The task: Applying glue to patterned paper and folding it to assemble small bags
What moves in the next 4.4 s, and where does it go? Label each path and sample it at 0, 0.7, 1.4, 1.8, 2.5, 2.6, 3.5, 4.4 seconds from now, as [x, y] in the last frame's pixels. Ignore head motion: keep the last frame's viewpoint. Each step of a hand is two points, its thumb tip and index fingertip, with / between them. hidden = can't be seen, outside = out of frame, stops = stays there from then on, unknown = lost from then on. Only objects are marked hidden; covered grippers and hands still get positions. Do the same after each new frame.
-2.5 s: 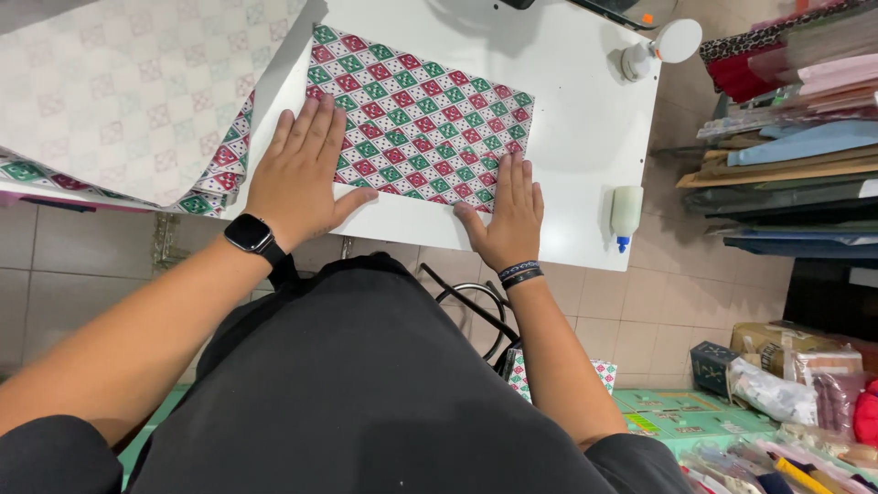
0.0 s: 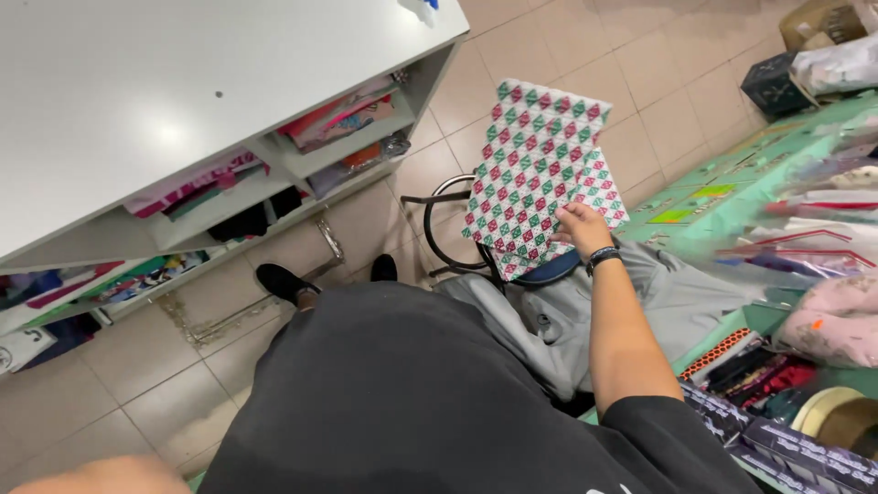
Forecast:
folded diamond-patterned paper bag: [538, 172] [558, 215] [554, 216] [534, 218] [507, 212] stops
right hand: [556, 211]/[559, 213] [557, 256]/[558, 262] [555, 257]/[560, 271] [523, 227]/[534, 240] [356, 231]/[372, 227] [343, 228]/[357, 224] outside outside

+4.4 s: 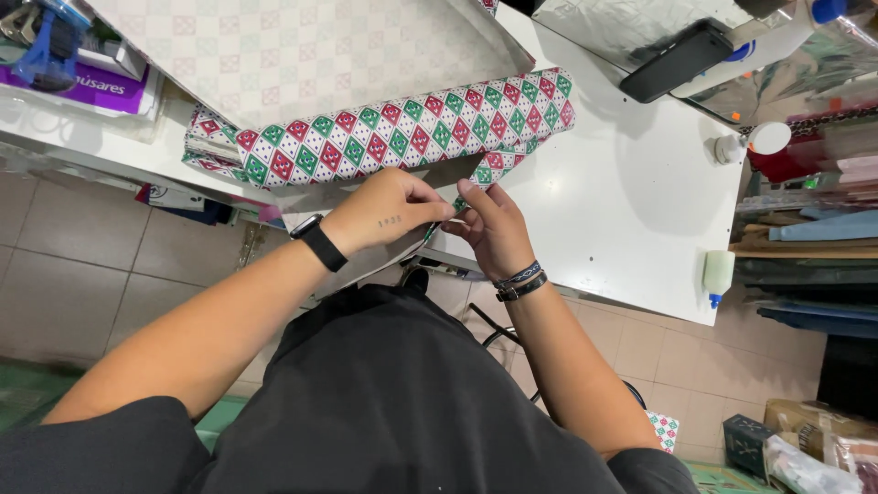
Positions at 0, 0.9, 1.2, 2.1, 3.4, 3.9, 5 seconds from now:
curled bundle of patterned paper sheets: [401, 132] [384, 129] [384, 132] [398, 139] [360, 116] stops
single diamond-patterned paper sheet: hidden [444, 233] [451, 234] [480, 214] [601, 196] [565, 193] [566, 185]
left hand: [447, 215]/[449, 215] [439, 194]/[447, 180] [446, 212]/[450, 183] [459, 229]/[454, 216] [579, 277]/[602, 272] [549, 286]/[557, 268] [652, 179]/[629, 131]
right hand: [464, 191]/[465, 191] [461, 222]/[457, 212] [466, 230]/[460, 224] [466, 227]/[460, 223] [604, 194]/[564, 178] [646, 266]/[655, 255] [605, 283]/[630, 257]

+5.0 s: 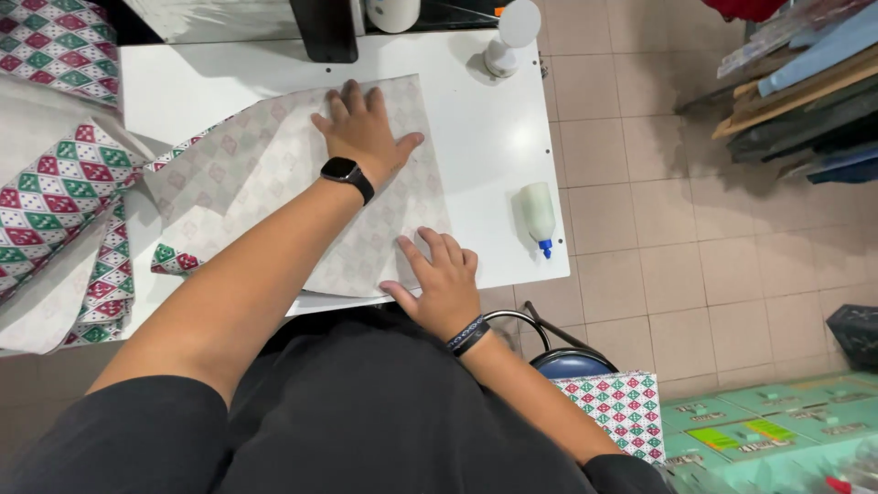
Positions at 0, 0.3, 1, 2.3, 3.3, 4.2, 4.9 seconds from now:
glue bottle with blue nozzle: [538, 215] [538, 215] [532, 210] [447, 26] [462, 76] [475, 146] [486, 193]
left hand: [421, 135]/[370, 94] [442, 132]/[394, 85] [438, 195]/[404, 107] [441, 168]/[410, 95] [435, 158]/[408, 95] [438, 161]/[410, 86] [438, 151]/[408, 88]
right hand: [380, 284]/[402, 242] [382, 277]/[410, 231] [519, 211]/[558, 197] [430, 35]/[447, 30] [443, 87]/[458, 80] [459, 153]/[468, 148] [466, 199]/[477, 195]

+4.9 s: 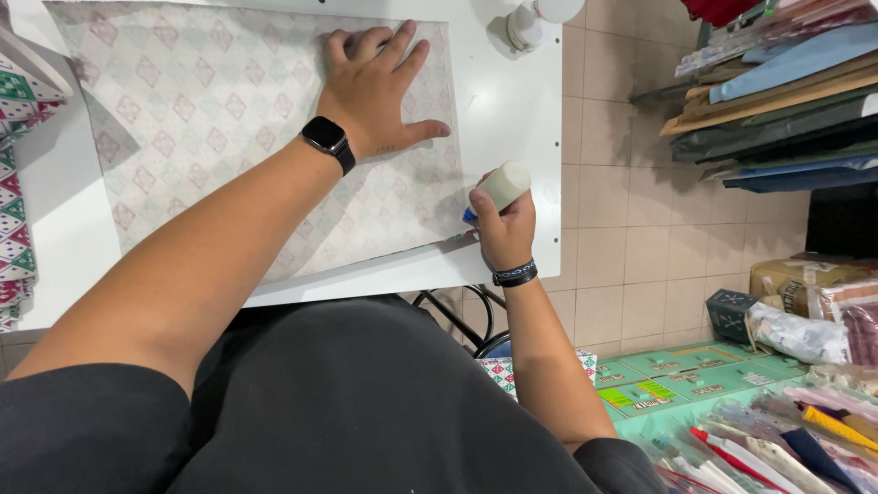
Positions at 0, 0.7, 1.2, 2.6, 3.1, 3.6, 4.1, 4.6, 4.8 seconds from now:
single diamond-patterned paper sheet: [272, 144] [272, 144] [278, 146] [355, 183] [310, 168] [288, 164] [300, 182] stops
glue bottle with blue nozzle: [499, 189] [500, 222] [537, 221] [566, 221] [557, 212] [520, 131] outside outside outside
left hand: [450, 132]/[421, 48] [443, 126]/[403, 105] [428, 157]/[411, 101] [477, 209]/[443, 101] [433, 153]/[400, 91] [386, 98]/[387, 78] [414, 108]/[403, 64] [416, 109]/[398, 47] [418, 107]/[388, 40]
right hand: [475, 191]/[484, 187] [478, 228]/[485, 217] [541, 215]/[518, 213] [592, 217]/[548, 211] [579, 207]/[536, 205] [537, 116]/[504, 120] outside outside outside

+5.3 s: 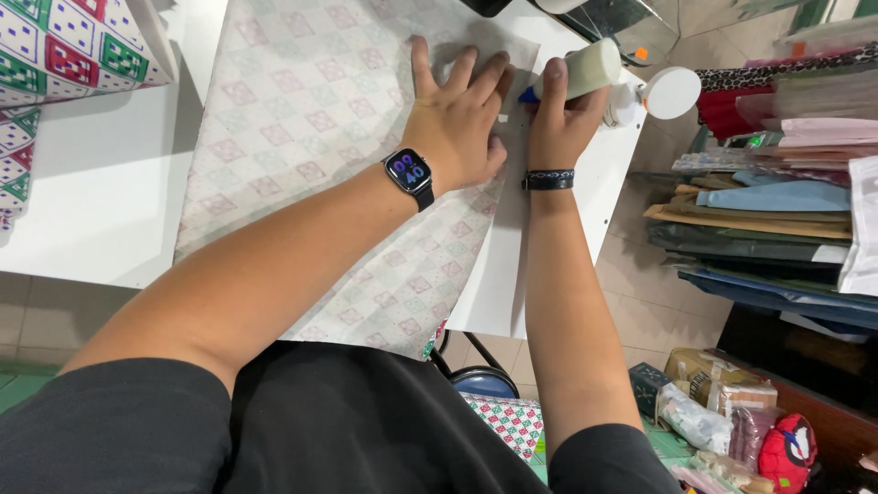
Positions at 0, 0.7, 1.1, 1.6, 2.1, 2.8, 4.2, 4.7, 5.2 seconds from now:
single diamond-patterned paper sheet: [346, 167] [346, 167] [346, 167] [346, 167] [346, 167] [346, 167] [380, 193] [407, 221] [398, 220]
glue bottle with blue nozzle: [579, 73] [554, 163] [541, 218] [517, 287] [500, 336] [557, 272] [570, 273] stops
left hand: [498, 136]/[501, 68] [499, 128]/[504, 63] [499, 126]/[507, 63] [493, 126]/[503, 70] [492, 126]/[490, 102] [507, 134]/[497, 100] [473, 146]/[474, 146] [423, 215]/[414, 227] [409, 254]/[432, 221]
right hand: [560, 64]/[566, 68] [536, 158]/[543, 149] [517, 217]/[523, 207] [492, 290]/[498, 275] [466, 345]/[488, 316] [538, 270]/[563, 286] [404, 363]/[389, 375] [486, 379]/[469, 399] [523, 298]/[506, 316]

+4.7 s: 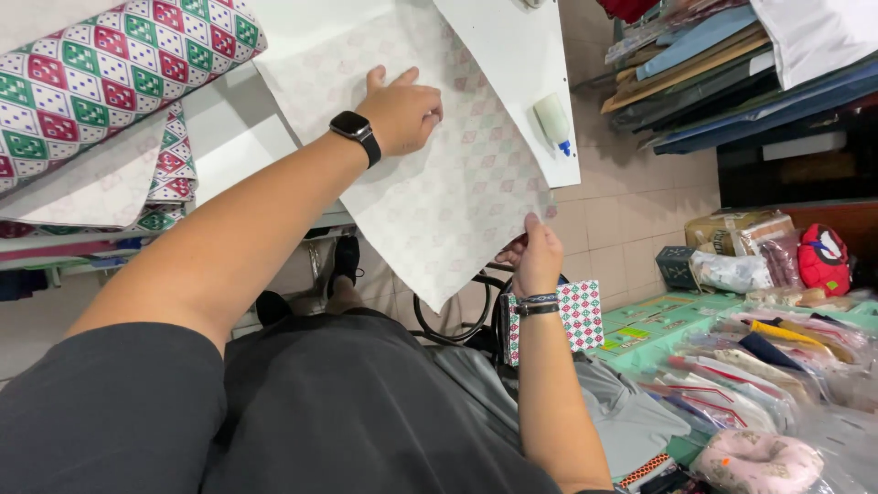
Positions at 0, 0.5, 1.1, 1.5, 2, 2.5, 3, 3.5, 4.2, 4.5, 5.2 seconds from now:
single diamond-patterned paper sheet: [418, 144] [411, 152] [384, 126] [390, 122] [389, 122] [377, 104] [370, 89] [368, 86] [368, 84] [380, 81] [393, 90]
left hand: [432, 112]/[429, 127] [435, 146]/[439, 120] [433, 126]/[430, 108] [453, 131]/[435, 138] [451, 121]/[443, 133] [433, 113]/[424, 121] [427, 103]/[419, 111] [427, 109]/[417, 114] [410, 103]/[413, 115] [434, 211]/[411, 178] [374, 205]/[349, 223]
right hand: [529, 215]/[524, 236] [527, 148]/[522, 171] [482, 92]/[479, 118] [483, 106]/[478, 133] [478, 96]/[473, 123] [445, 151]/[458, 107] [418, 215]/[423, 140] [451, 175]/[446, 123] [443, 150]/[451, 103] [439, 145]/[453, 101] [436, 165]/[465, 125]

